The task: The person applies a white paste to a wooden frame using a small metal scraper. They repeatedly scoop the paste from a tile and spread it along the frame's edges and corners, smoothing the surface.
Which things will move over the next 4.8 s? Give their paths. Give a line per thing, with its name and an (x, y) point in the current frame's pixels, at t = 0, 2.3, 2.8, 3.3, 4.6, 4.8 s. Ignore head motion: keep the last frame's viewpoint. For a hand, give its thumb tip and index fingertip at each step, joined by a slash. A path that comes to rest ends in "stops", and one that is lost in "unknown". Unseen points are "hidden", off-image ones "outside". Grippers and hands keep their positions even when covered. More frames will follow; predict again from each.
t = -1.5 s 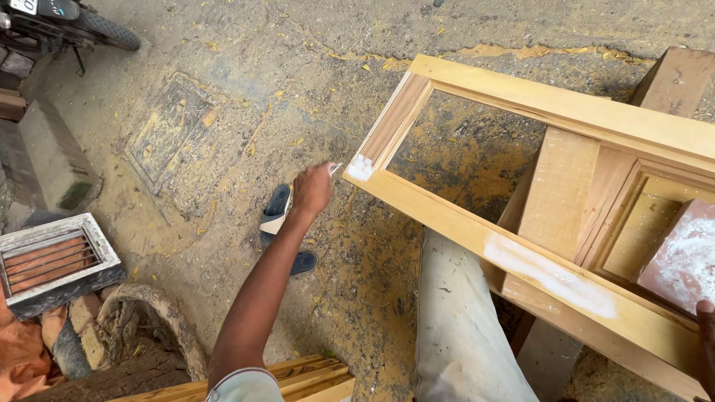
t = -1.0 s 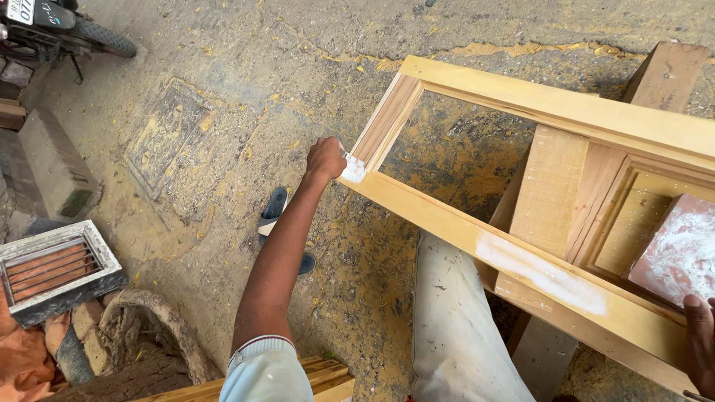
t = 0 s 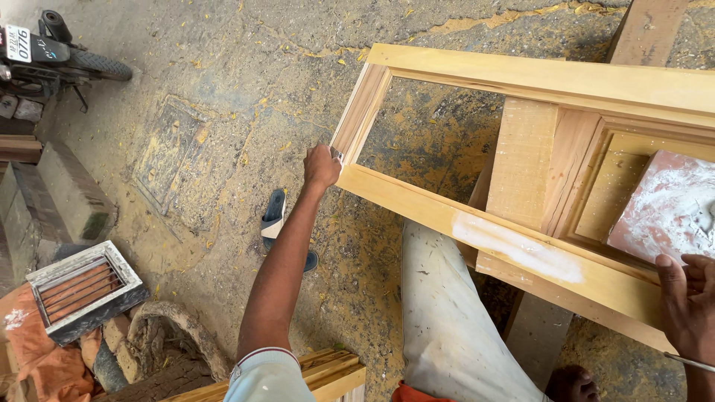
small metal scraper: (335, 154) (329, 165) (341, 173) (314, 153) (323, 153) (323, 153)
left hand: (338, 159)/(332, 159) (315, 174)/(335, 165) (327, 173)/(346, 171) (305, 163)/(313, 151) (316, 153)/(324, 145) (316, 154)/(325, 148)

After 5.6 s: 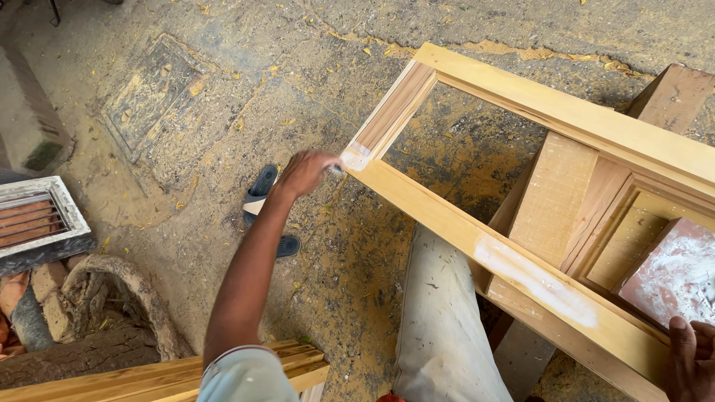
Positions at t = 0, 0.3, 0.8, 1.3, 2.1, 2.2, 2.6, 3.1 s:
small metal scraper: (335, 168) (318, 160) (375, 119) (440, 63) (512, 56) (572, 101) (711, 285) outside
left hand: (320, 167)/(339, 170) (301, 164)/(322, 156) (363, 122)/(384, 109) (432, 63)/(448, 57) (494, 58)/(519, 48) (550, 99)/(583, 95) (684, 281)/(701, 286) (702, 310)/(699, 309)
right hand: (673, 327)/(689, 331) (665, 325)/(681, 333) (664, 327)/(687, 338) (663, 321)/(687, 338) (654, 320)/(672, 331) (652, 313)/(669, 327) outside outside

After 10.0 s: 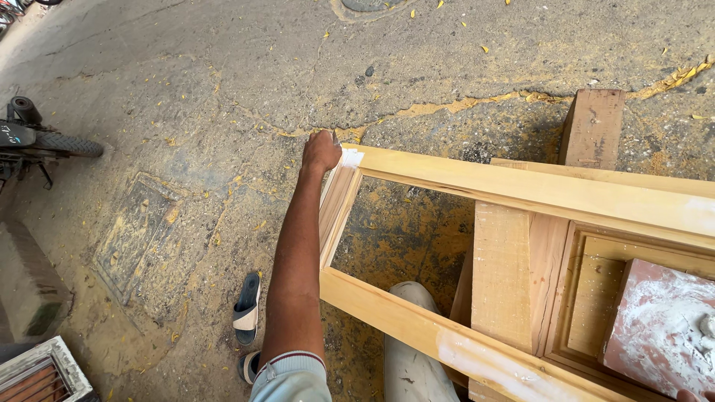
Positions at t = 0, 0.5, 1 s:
small metal scraper: (335, 138) (340, 136) (357, 138)
left hand: (336, 148)/(330, 144) (338, 144)/(337, 142) (354, 146)/(354, 145)

